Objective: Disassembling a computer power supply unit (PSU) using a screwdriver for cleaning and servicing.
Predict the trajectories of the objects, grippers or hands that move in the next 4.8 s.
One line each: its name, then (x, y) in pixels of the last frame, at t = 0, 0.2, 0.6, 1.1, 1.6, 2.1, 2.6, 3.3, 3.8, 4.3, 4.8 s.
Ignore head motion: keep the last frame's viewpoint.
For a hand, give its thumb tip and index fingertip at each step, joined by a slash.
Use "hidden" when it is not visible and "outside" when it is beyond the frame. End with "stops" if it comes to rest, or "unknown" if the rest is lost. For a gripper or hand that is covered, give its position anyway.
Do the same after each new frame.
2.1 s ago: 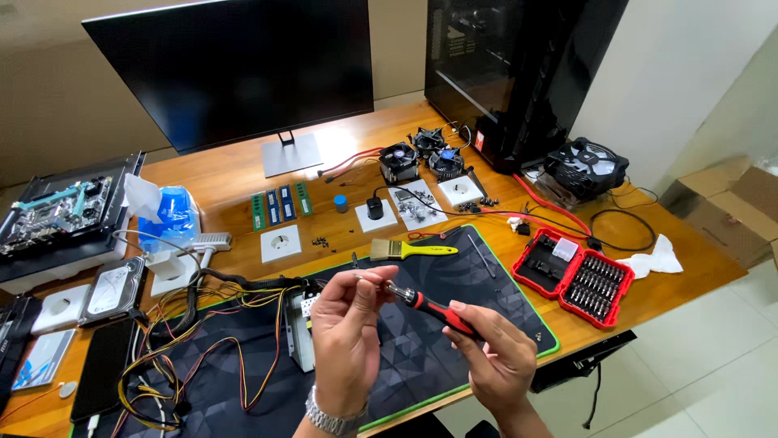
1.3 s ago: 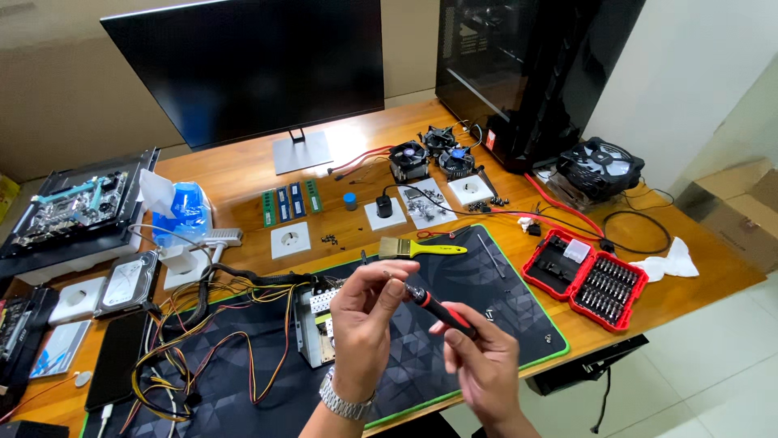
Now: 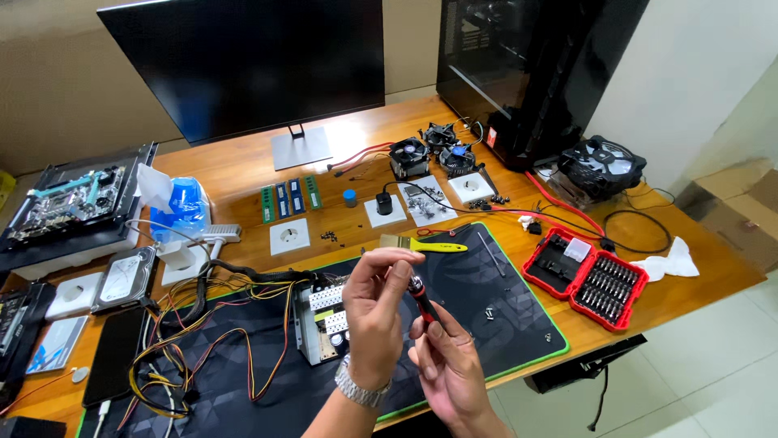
red and black screwdriver: (423, 302) (421, 303) (408, 307) (309, 292) (478, 260) (607, 316) (637, 324) (536, 315) (572, 358) (573, 365) (573, 388)
small silver screw: hidden hidden hidden hidden hidden hidden hidden (481, 305) (480, 319) (480, 322) (482, 331)
left hand: (405, 261)/(415, 260) (397, 261)/(409, 261) (355, 296)/(349, 304) (326, 332)/(318, 325) (308, 319)/(311, 315) (437, 341)/(440, 334) (446, 303)/(443, 301) (476, 305)/(480, 303) (480, 319)/(482, 317) (479, 321)/(481, 318) (476, 324)/(486, 324)
right hand: (432, 324)/(424, 303) (431, 327)/(424, 305) (422, 312)/(422, 301) (301, 312)/(297, 291) (490, 250)/(483, 251) (630, 315)/(615, 310) (665, 335)/(650, 329) (557, 322)/(548, 310) (580, 374)/(587, 355) (580, 382)/(591, 362) (567, 401)/(588, 382)

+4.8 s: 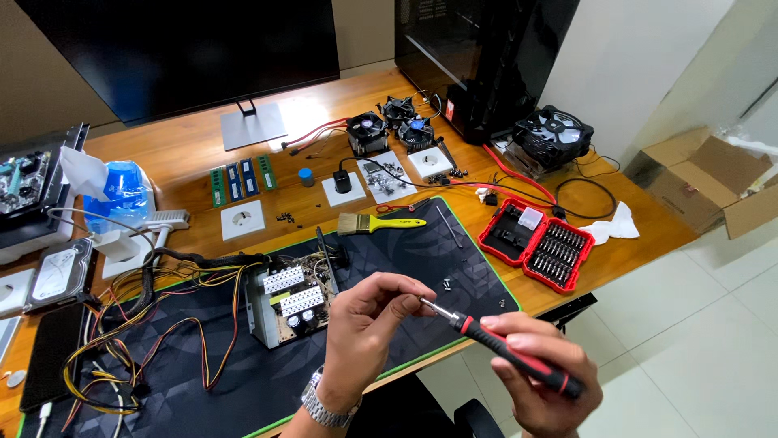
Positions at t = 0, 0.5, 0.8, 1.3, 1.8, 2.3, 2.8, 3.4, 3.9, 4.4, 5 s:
red and black screwdriver: (504, 347) (507, 353) (490, 343) (353, 271) (278, 286) (274, 278) (259, 207) (253, 218) (221, 219) (243, 215) (327, 146)
left hand: (415, 293)/(425, 292) (417, 300)/(423, 300) (404, 294)/(410, 294) (302, 305)/(303, 297) (278, 325)/(275, 327) (265, 316)/(264, 318) (265, 257)/(260, 258) (254, 261)/(254, 260) (240, 257)/(235, 255) (237, 254)/(239, 252) (259, 243)/(261, 244)
right hand: (499, 359)/(518, 340) (490, 356)/(513, 339) (469, 351)/(502, 335) (342, 289)/(343, 269) (269, 312)/(266, 299) (264, 296)/(255, 280) (248, 221)/(247, 209) (250, 232)/(248, 216) (265, 240)/(267, 240) (270, 259)/(263, 253) (317, 155)/(317, 171)

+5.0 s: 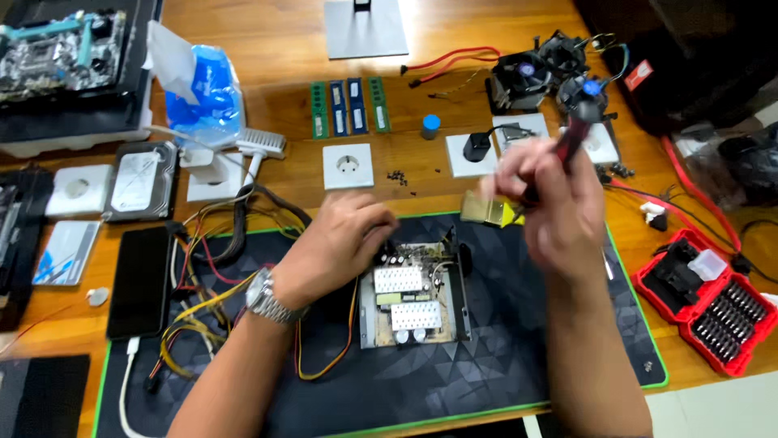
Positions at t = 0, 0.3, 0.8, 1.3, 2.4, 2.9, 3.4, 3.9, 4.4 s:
red and black screwdriver: (562, 152) (433, 384) (440, 355) (440, 353) (445, 360) (446, 359) (446, 355) stops
left hand: (394, 237)/(395, 237) (383, 235)/(381, 238) (370, 240)/(374, 243) (372, 242)/(371, 245) (390, 253)/(396, 257) (385, 252)/(396, 255) stops
right hand: (540, 162)/(523, 181) (428, 360)/(432, 337) (452, 329)/(442, 327) (451, 332)/(441, 326) (445, 325)/(447, 326) (445, 324)/(446, 324) (441, 320)/(444, 322) stops

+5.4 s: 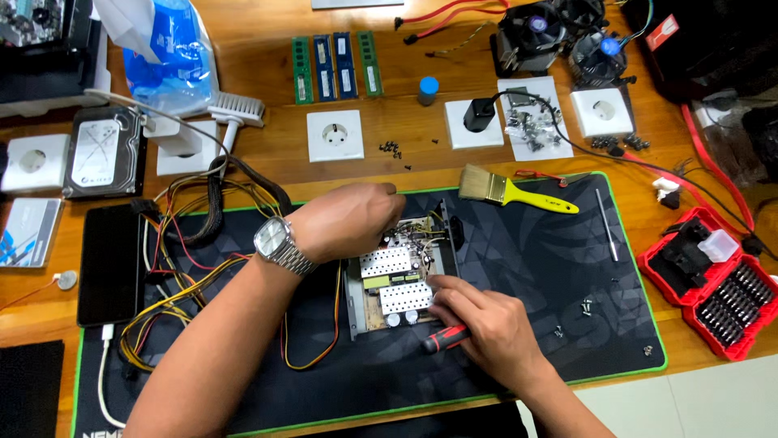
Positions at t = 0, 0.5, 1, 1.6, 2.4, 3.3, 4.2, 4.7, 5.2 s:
red and black screwdriver: (450, 337) (447, 334) (457, 339) (466, 340) (463, 306) (425, 313) (401, 318) (400, 319) (448, 287)
left hand: (379, 238)/(380, 228) (375, 224)/(382, 226) (397, 230)/(388, 240) (385, 342)/(385, 337) (373, 317)/(371, 322) (374, 321)/(374, 326) stops
right hand: (433, 308)/(437, 306) (436, 303)/(442, 305) (431, 321)/(440, 302) (438, 331)/(441, 299) (449, 328)/(427, 306) (413, 331)/(412, 309) (397, 335)/(392, 317) (395, 337)/(390, 320) (430, 297)/(430, 282)

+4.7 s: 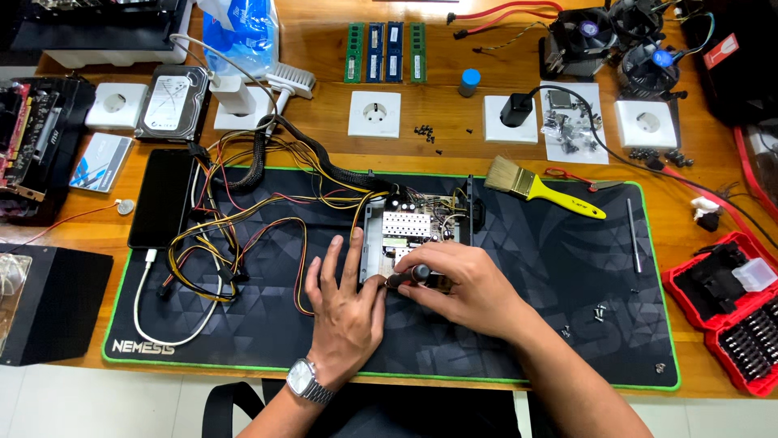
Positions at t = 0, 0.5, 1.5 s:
red and black screwdriver: (407, 276) (455, 245) (497, 254)
right hand: (400, 291)/(398, 274) (438, 252)/(439, 238) (498, 217)/(523, 209)

